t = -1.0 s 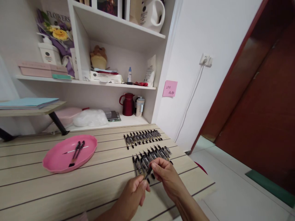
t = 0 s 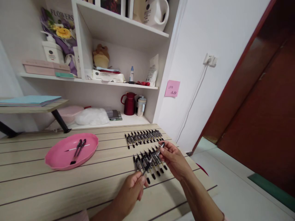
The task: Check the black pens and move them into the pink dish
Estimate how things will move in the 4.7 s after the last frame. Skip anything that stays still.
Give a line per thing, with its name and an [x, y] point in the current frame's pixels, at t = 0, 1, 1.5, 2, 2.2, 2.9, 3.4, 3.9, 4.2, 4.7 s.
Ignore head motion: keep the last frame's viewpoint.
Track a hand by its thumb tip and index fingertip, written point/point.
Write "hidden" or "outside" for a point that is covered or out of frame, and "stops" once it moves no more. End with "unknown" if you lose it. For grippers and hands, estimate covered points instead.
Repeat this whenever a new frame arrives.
black pen: [146, 170] [145, 170] [108, 138] [77, 152] [78, 151] [84, 148] stops
black pen: [166, 156] [166, 156] [166, 156] [166, 156] [166, 156] [140, 161] [132, 168] [145, 176] stops
pen cap: [160, 147] [149, 162] [112, 132] hidden hidden hidden hidden hidden hidden hidden
left hand: [146, 176]/[147, 186] [146, 177]/[145, 187] [105, 147]/[105, 149] [81, 144]/[76, 150] [101, 147]/[100, 145] [141, 161]/[141, 157] [135, 163]/[138, 170] [147, 179]/[146, 183] stops
right hand: [162, 148]/[161, 144] [145, 163]/[147, 162] [176, 173]/[175, 172] [181, 173]/[179, 173] [177, 166]/[176, 167] [154, 176]/[154, 180] [172, 156]/[172, 151] [159, 158]/[159, 157] [154, 158]/[151, 155] [155, 161]/[152, 158]

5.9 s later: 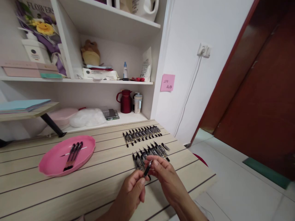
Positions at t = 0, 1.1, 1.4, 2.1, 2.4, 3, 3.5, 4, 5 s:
pen cap: [165, 147] [165, 147] [165, 147] [165, 147] [165, 147] [165, 147] [164, 145] [155, 145] [146, 163]
right hand: [153, 163]/[149, 159] [152, 165]/[148, 161] [151, 166]/[148, 163] [149, 169]/[150, 168] [150, 169]/[151, 168] [150, 170]/[149, 169] [167, 146]/[165, 144] [154, 148]/[155, 141] [141, 167]/[142, 166]

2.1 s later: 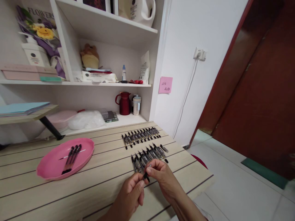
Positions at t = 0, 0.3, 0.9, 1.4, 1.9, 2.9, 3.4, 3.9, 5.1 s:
black pen: [145, 176] [145, 176] [146, 176] [143, 172] [143, 171] [142, 171] [99, 163] [67, 157] [78, 152]
pen cap: [164, 149] [164, 149] [164, 149] [163, 147] [153, 147] [145, 164] hidden hidden hidden
right hand: [148, 170]/[149, 170] [149, 170]/[150, 169] [149, 171]/[148, 171] [166, 147]/[164, 145] [153, 150]/[153, 142] [140, 168]/[140, 168] [172, 172]/[172, 180] [170, 173]/[170, 180] [168, 160]/[168, 162]

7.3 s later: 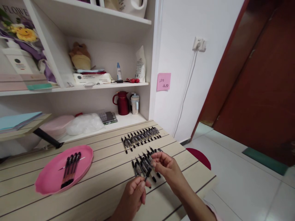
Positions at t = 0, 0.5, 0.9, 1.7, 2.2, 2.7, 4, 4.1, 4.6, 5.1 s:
black pen: [147, 177] [148, 175] [147, 176] [147, 175] [146, 175] [146, 176] [145, 173] [145, 173] [144, 172] [142, 169]
pen cap: [161, 152] [161, 152] [161, 152] [161, 152] [161, 152] [161, 152] [155, 149] [154, 150] [147, 164] [144, 162]
left hand: [146, 181]/[148, 186] [146, 183]/[148, 186] [145, 182]/[148, 187] [146, 182]/[148, 186] [144, 181]/[147, 186] [144, 181]/[147, 187] [144, 179]/[147, 183] [144, 179]/[147, 184] [143, 179]/[145, 185] [139, 177]/[143, 181]
right hand: [152, 163]/[152, 159] [151, 167]/[150, 158] [150, 167]/[150, 167] [150, 168]/[147, 166] [149, 169]/[148, 166] [149, 167]/[149, 167] [154, 151]/[155, 148] [153, 153]/[153, 149] [144, 168]/[143, 164] [146, 169]/[145, 163]

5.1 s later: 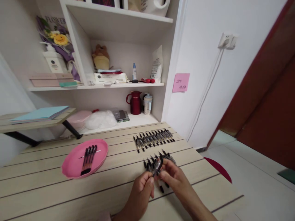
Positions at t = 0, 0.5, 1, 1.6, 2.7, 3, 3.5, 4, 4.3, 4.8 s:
black pen: [157, 169] [88, 150] [92, 152] [98, 155] stops
black pen: hidden [172, 164] [172, 164] [167, 162] [145, 156] [148, 155] [149, 156] [149, 157] stops
pen cap: [160, 163] [89, 145] hidden hidden hidden hidden hidden hidden hidden hidden
left hand: [153, 177]/[156, 183] [91, 153]/[90, 159] [111, 149]/[109, 148] [158, 168]/[159, 167] [148, 160]/[150, 160] [149, 161]/[151, 162] [150, 161]/[152, 162] [150, 162]/[153, 164] stops
right hand: [162, 170]/[160, 164] [190, 176]/[189, 177] [184, 173]/[185, 179] [176, 175]/[178, 182] [166, 148]/[164, 148] [155, 143]/[154, 142] [152, 149]/[150, 147] [154, 149]/[151, 149] [154, 149]/[152, 149] [154, 149]/[154, 151]

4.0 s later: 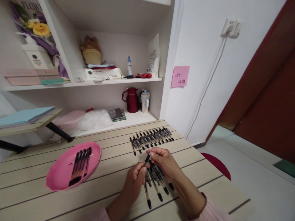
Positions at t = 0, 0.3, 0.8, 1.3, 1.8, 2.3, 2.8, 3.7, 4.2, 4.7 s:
black pen: [146, 161] [147, 162] [147, 163] [147, 162] [147, 162] [147, 163] [132, 155] [148, 161] [146, 162] [117, 145]
pen cap: [171, 160] [171, 160] [171, 160] [171, 160] [171, 160] [171, 160] [171, 160] [155, 149] [149, 154] [121, 138]
left hand: [146, 168]/[150, 169] [147, 169]/[151, 169] [148, 169]/[151, 168] [148, 169]/[151, 168] [148, 169]/[151, 169] [147, 170]/[151, 170] [134, 157]/[139, 157] [147, 166]/[150, 168] [146, 168]/[148, 170] [115, 152]/[118, 151]
right hand: [150, 154]/[148, 153] [150, 154]/[149, 153] [151, 154]/[151, 155] [151, 154]/[149, 154] [151, 154]/[150, 155] [150, 157]/[152, 157] [169, 150]/[170, 150] [155, 149]/[153, 147] [147, 158]/[148, 157] [157, 148]/[155, 148]

